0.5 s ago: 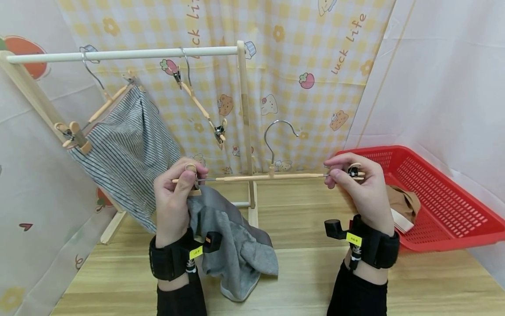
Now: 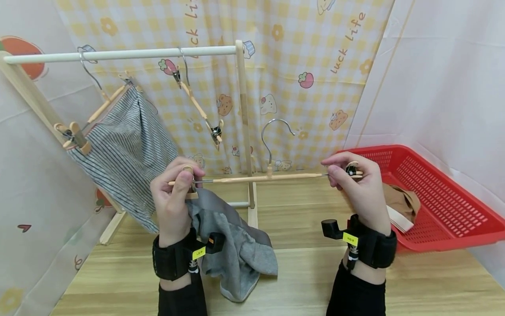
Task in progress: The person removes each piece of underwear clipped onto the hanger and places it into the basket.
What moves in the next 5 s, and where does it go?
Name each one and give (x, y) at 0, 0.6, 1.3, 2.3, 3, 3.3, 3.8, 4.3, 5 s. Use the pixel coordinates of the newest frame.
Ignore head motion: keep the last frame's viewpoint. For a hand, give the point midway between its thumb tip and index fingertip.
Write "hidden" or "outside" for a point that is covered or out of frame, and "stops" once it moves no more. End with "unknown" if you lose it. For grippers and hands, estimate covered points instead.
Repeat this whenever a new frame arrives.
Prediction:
left hand: (194, 173) (196, 172) (198, 173) (199, 170) (193, 177) (197, 175) (195, 181) (206, 175) (201, 178)
right hand: (325, 166) (326, 175) (325, 174) (329, 176) (323, 173) (326, 171) (331, 171) (338, 171) (337, 171)

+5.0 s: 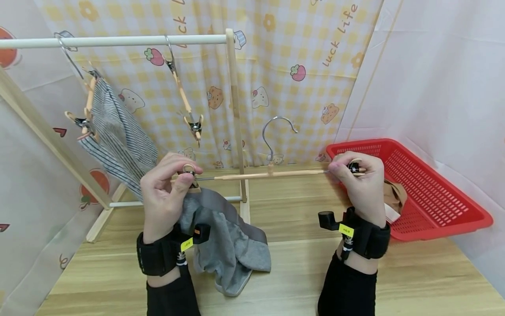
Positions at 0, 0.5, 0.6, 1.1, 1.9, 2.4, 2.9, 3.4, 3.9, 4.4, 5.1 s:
wooden clip hanger: (271, 175) (271, 174) (271, 174) (270, 173) (267, 176) (260, 174) (250, 171) (251, 172) (244, 167) (232, 159) (221, 153)
plain gray underwear: (226, 240) (227, 250) stops
left hand: (192, 174) (193, 173) (193, 172) (193, 171) (203, 181) (190, 172) (179, 170) (178, 169) (165, 168) (149, 170) (134, 174)
right hand: (329, 165) (330, 166) (329, 166) (328, 165) (327, 166) (318, 166) (320, 164) stops

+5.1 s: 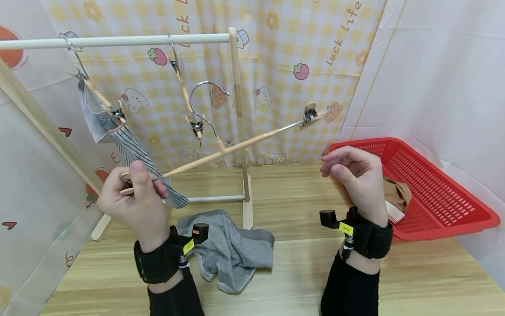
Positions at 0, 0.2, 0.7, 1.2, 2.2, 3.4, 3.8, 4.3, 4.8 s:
wooden clip hanger: (223, 153) (213, 146) (162, 123) (131, 121) (111, 129) (130, 115) (138, 121) (170, 120) (147, 115)
left hand: (138, 173) (126, 177) (92, 179) (65, 191) (37, 204) (122, 169) (123, 156) (132, 152) (111, 148)
right hand: (325, 162) (325, 161) (325, 161) (326, 160) (321, 160) (306, 163) stops

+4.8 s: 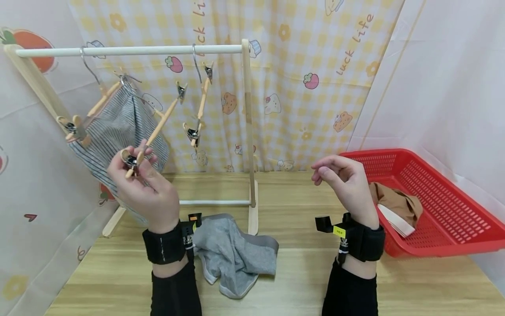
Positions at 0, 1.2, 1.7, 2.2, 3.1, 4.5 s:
wooden clip hanger: (163, 119) (173, 100) stops
plain gray underwear: (234, 253) (234, 253) (234, 253) (234, 253) (229, 255) (253, 236)
left hand: (129, 149) (151, 119) (148, 128) (110, 158) (127, 172) (139, 170)

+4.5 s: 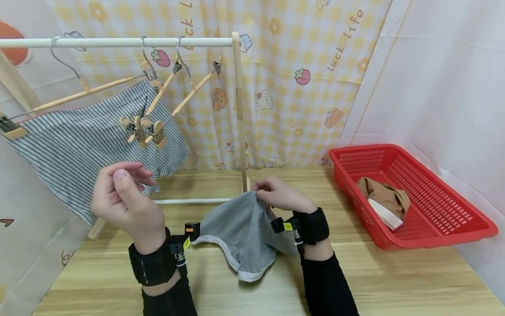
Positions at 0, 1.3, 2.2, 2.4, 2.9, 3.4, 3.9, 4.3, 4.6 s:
plain gray underwear: (246, 235) (282, 211) (317, 193) (322, 192) (345, 173) (381, 172) (396, 175) (401, 198) (404, 208)
left hand: (125, 170) (134, 165) (138, 166) (138, 167) (140, 165) (138, 165) stops
right hand: (253, 197) (303, 170) (339, 155) (346, 153) (372, 149) (406, 154) (420, 149) (407, 158) (380, 162)

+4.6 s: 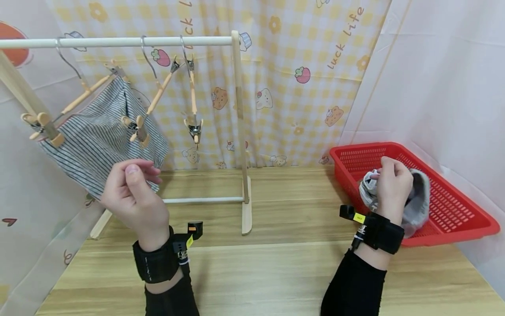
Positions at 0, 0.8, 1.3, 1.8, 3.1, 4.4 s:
wooden clip hanger: (88, 93) (88, 93) (88, 93) (88, 93) (76, 90) (113, 130)
striped underwear: (103, 140) (103, 140) (103, 140) (103, 140) (114, 129) (138, 175)
left hand: (135, 165) (121, 168) (111, 171) (101, 162) (56, 128) (83, 155)
right hand: (381, 160) (293, 138) (226, 133) (231, 130) (231, 130) (382, 158)

